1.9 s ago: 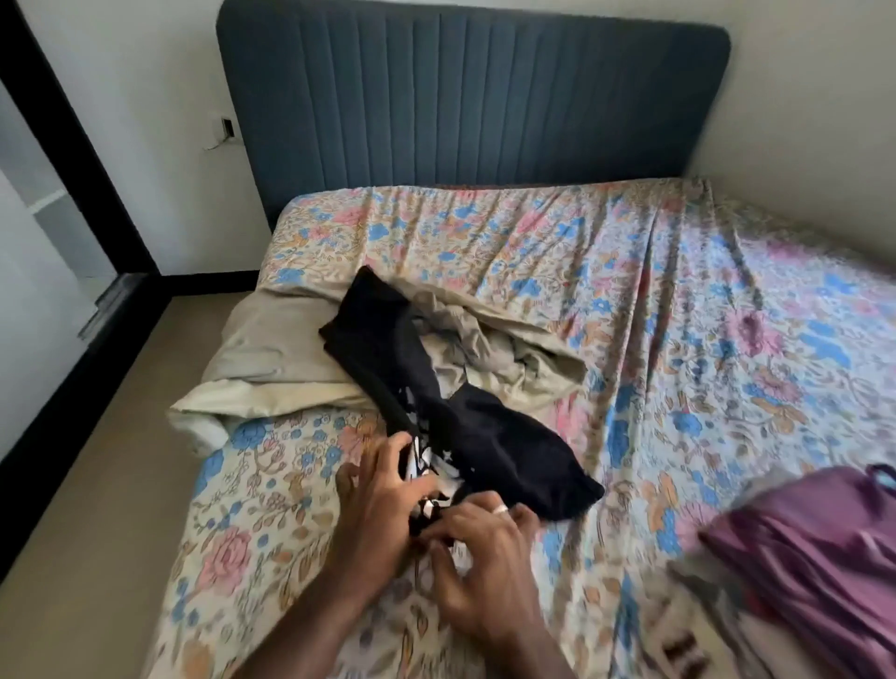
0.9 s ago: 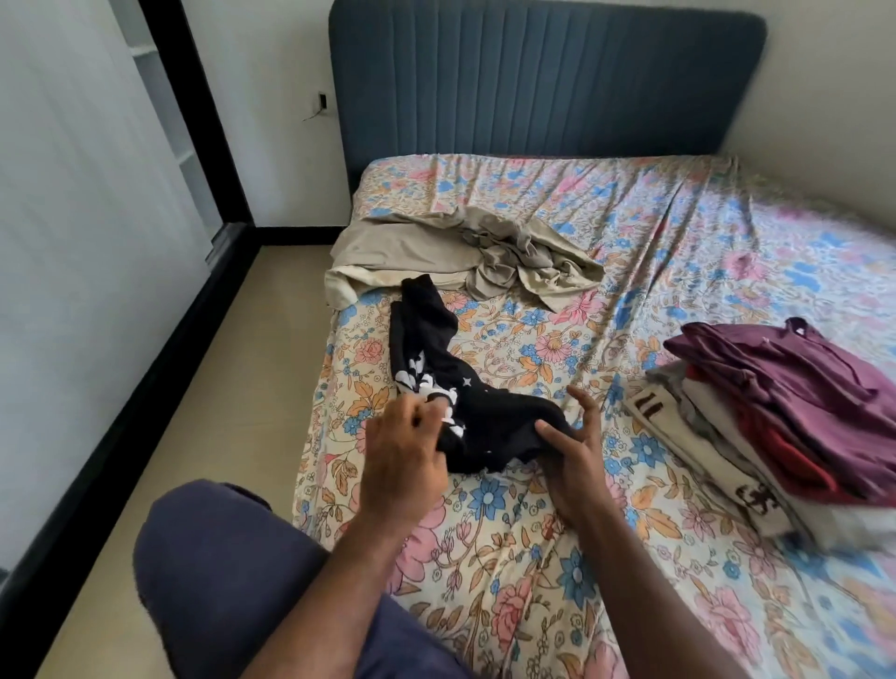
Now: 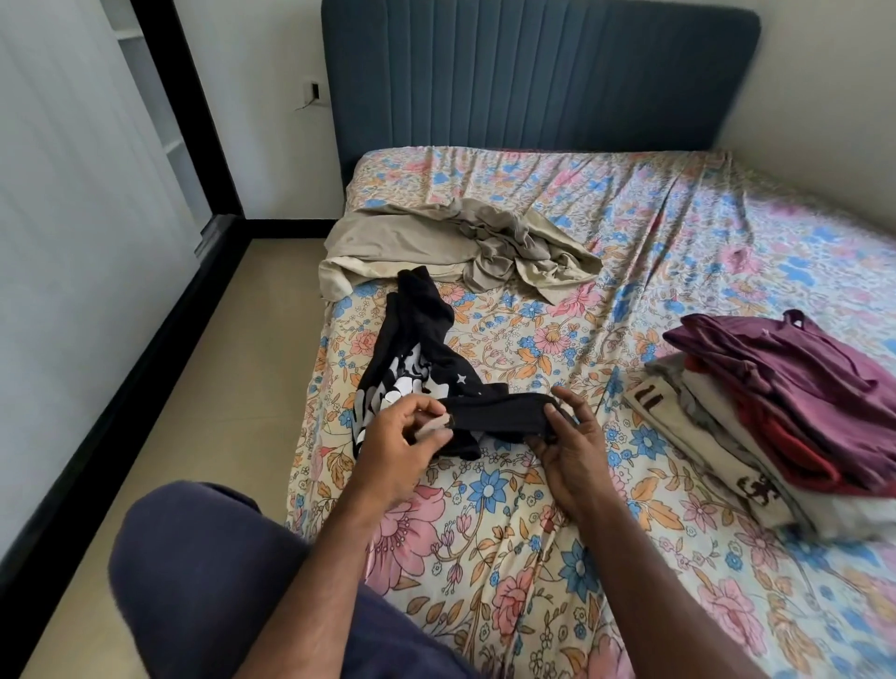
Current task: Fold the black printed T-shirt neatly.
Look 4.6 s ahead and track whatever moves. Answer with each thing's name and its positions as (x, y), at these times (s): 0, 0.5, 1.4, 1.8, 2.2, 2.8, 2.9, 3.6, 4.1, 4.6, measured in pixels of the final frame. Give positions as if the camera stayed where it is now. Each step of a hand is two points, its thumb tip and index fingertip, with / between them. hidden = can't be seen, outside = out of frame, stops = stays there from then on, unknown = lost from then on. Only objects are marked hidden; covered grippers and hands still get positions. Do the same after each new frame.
black printed T-shirt: (434, 378) (429, 383) (434, 203) (402, 167) (424, 197) (495, 148) (495, 149) (464, 307) (459, 325) (464, 346)
left hand: (441, 433)/(444, 420) (451, 428)/(435, 422) (319, 86)/(341, 87) outside outside outside outside (301, 141)/(312, 155) (345, 225)/(346, 237) (345, 278)/(340, 278)
right hand: (547, 411)/(550, 394) (522, 427)/(523, 402) (541, 74)/(513, 80) outside outside outside outside (597, 146)/(614, 170) (529, 209)/(539, 223) (544, 262)/(560, 267)

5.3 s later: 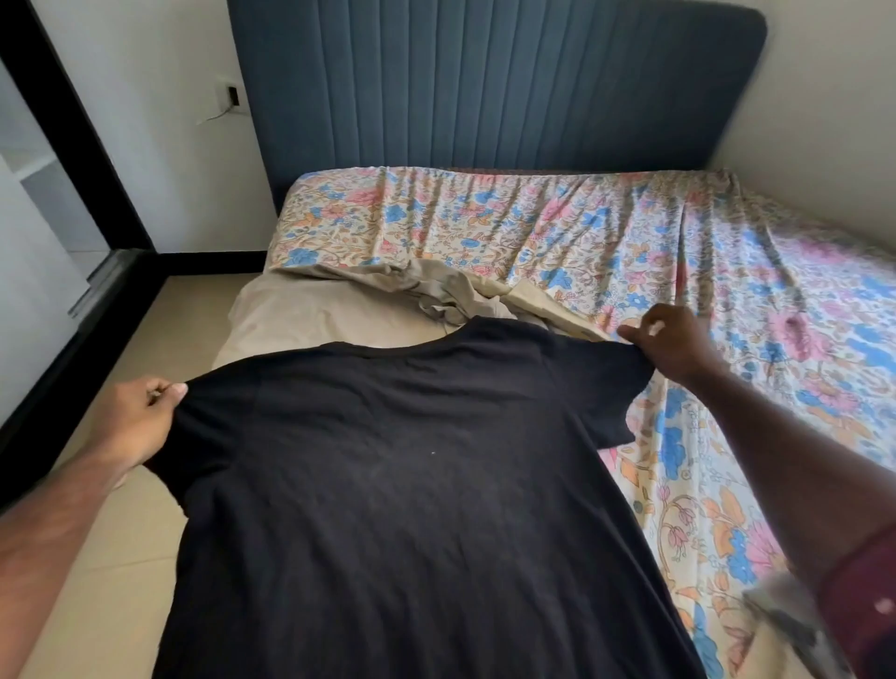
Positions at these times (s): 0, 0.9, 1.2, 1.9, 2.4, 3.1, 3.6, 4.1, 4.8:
black printed T-shirt: (420, 518) (434, 535) (421, 540) (455, 585) (494, 667) outside (496, 665) (482, 605) (434, 568)
left hand: (182, 386)/(182, 401) outside outside outside outside outside outside (668, 558)/(621, 561) (461, 578)/(463, 590)
right hand: (618, 330)/(642, 339) (186, 509)/(173, 488) (181, 475)/(167, 469) (424, 462)/(454, 438) outside (658, 523)/(667, 503) (600, 420)/(607, 438) (606, 388)/(608, 388) (398, 424)/(411, 421)

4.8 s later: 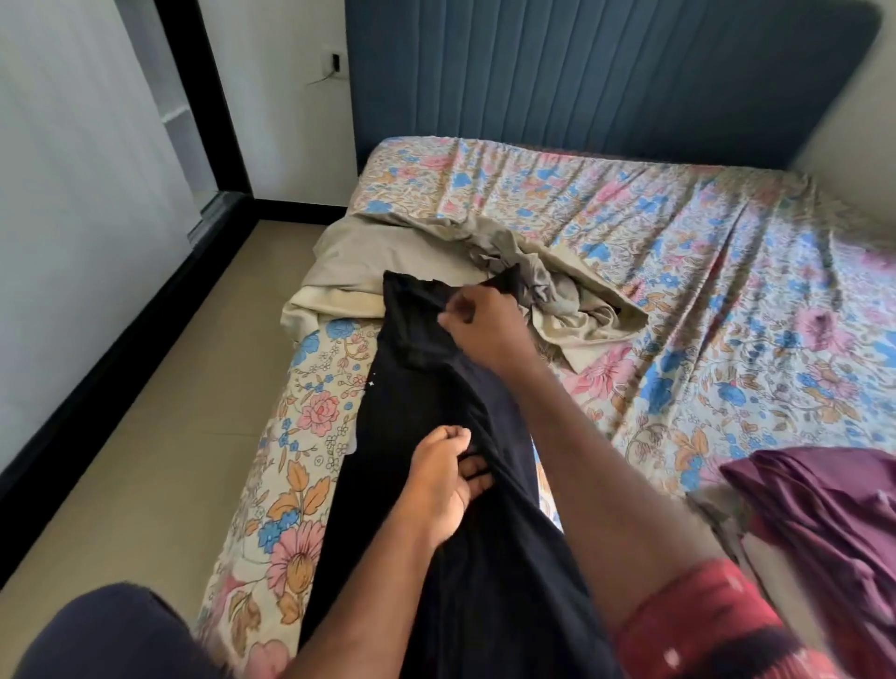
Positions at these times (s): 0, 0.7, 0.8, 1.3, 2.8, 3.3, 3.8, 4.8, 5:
black printed T-shirt: (451, 420) (437, 471) (432, 486) (432, 525) (427, 514) (426, 508) (423, 572) (422, 578) (425, 569)
left hand: (469, 435)/(469, 436) (502, 489)/(473, 482) (478, 520)/(454, 504) (382, 643)/(368, 623) (326, 541)/(319, 570) (310, 558)/(314, 575) (295, 639)/outside outside/(350, 627) outside/(356, 619)
right hand: (440, 322)/(450, 323) (480, 632)/(463, 596) outside/(406, 648) (547, 668)/(524, 671) (552, 572)/(544, 589) (558, 579)/(559, 573) (550, 651)/(585, 640) outside/(528, 644) outside/(520, 647)

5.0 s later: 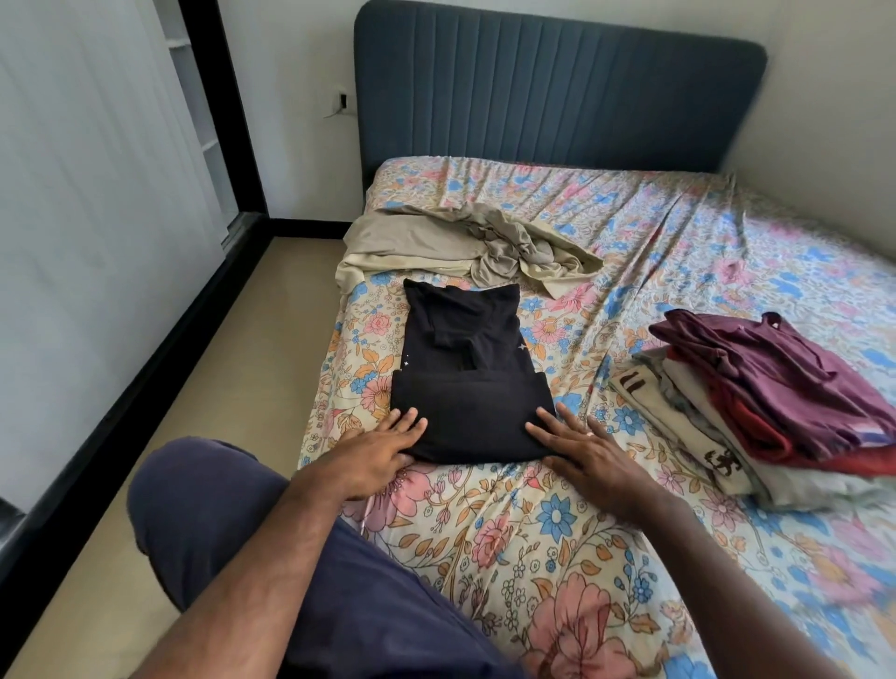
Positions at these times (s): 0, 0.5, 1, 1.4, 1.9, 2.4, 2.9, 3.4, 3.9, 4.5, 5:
black printed T-shirt: (468, 374) (478, 415) (479, 370) (479, 381) (477, 378) (475, 368) (539, 300) (434, 415) (421, 433) (723, 321) (750, 376)
left hand: (409, 458)/(426, 415) (405, 468)/(398, 492) (408, 295)/(396, 298) (422, 339)/(405, 354) (416, 334)/(407, 352) (426, 366)/(418, 351) (398, 345)/(437, 363) (388, 379)/(387, 406) (350, 392)/(348, 401) (652, 285)/(659, 297) (689, 322)/(680, 328)
right hand: (546, 456)/(528, 421) (586, 453)/(587, 476) (532, 301)/(535, 322) (535, 350)/(540, 343) (532, 333)/(547, 342) (513, 353)/(518, 360) (508, 272)/(508, 274) (375, 410)/(378, 408) (462, 393)/(473, 398) (814, 279)/(824, 283) (814, 336)/(828, 327)

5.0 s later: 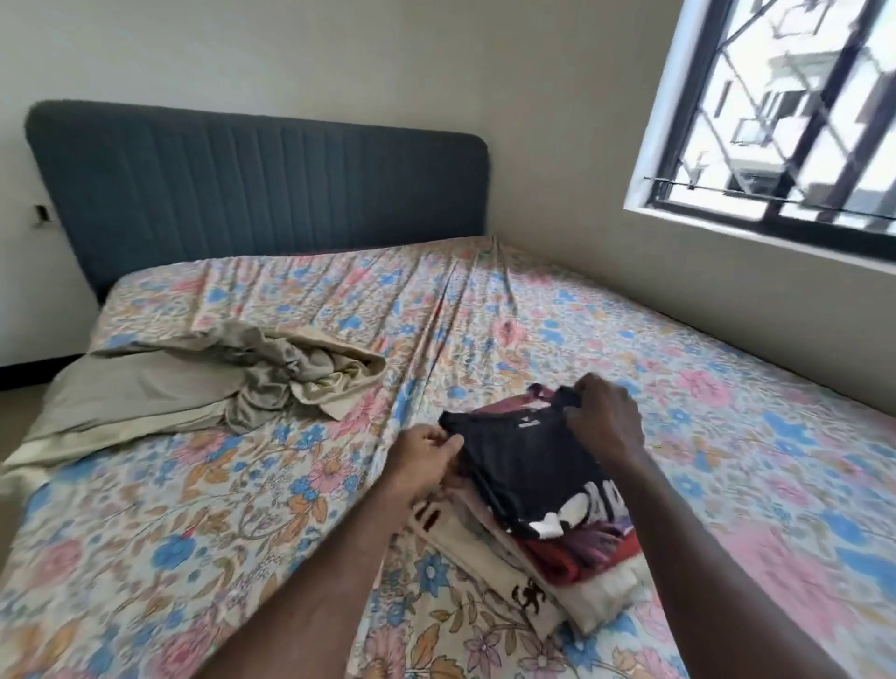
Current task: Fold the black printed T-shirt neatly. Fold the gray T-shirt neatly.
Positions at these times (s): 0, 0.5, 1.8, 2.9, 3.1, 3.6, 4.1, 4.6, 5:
gray buttoned T-shirt: (203, 375) (203, 375) (209, 485) (194, 605) (220, 597) (208, 642) (218, 639) (207, 637) (202, 648)
left hand: (458, 437)/(452, 446) (250, 377)/(254, 396) (123, 594)/(152, 565) (179, 665)/(165, 608) (177, 624)/(167, 598) (123, 661)/outside outside/(180, 632) (215, 673)/(197, 638) (211, 676)/(170, 675)
right hand: (570, 412)/(577, 398) (334, 387)/(327, 387) (304, 629)/(307, 644) (229, 582)/(228, 575) (246, 547)/(288, 531) (255, 540)/(267, 534) (262, 510)/(275, 496) outside/(232, 651) outside/(231, 665)

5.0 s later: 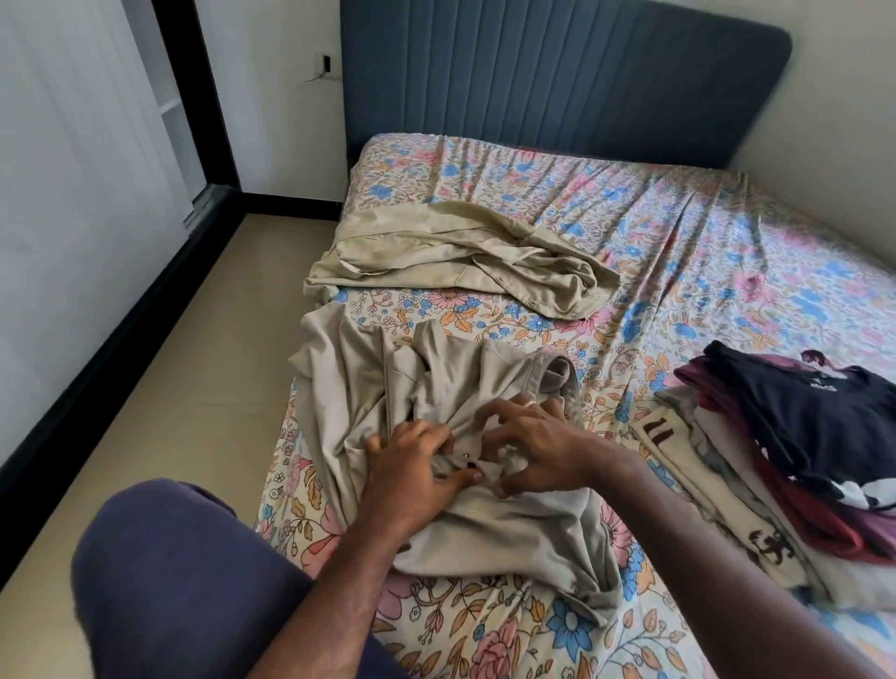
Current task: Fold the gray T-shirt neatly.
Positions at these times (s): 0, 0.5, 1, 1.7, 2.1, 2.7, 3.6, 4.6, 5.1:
left hand: (484, 468)/(451, 454) (472, 481)/(459, 452) (453, 463)/(452, 423) (469, 449)/(467, 440) (476, 441)/(477, 439) (471, 444)/(471, 427) (490, 444)/(477, 449) (488, 451)/(489, 452) (494, 433)/(482, 453)
right hand: (491, 491)/(491, 469) (472, 464)/(460, 442) (479, 479)/(471, 470) (479, 462)/(479, 456) (483, 458)/(483, 455) (483, 452)/(481, 447) (494, 471)/(498, 464) (497, 465)/(501, 456) (532, 459)/(532, 448)

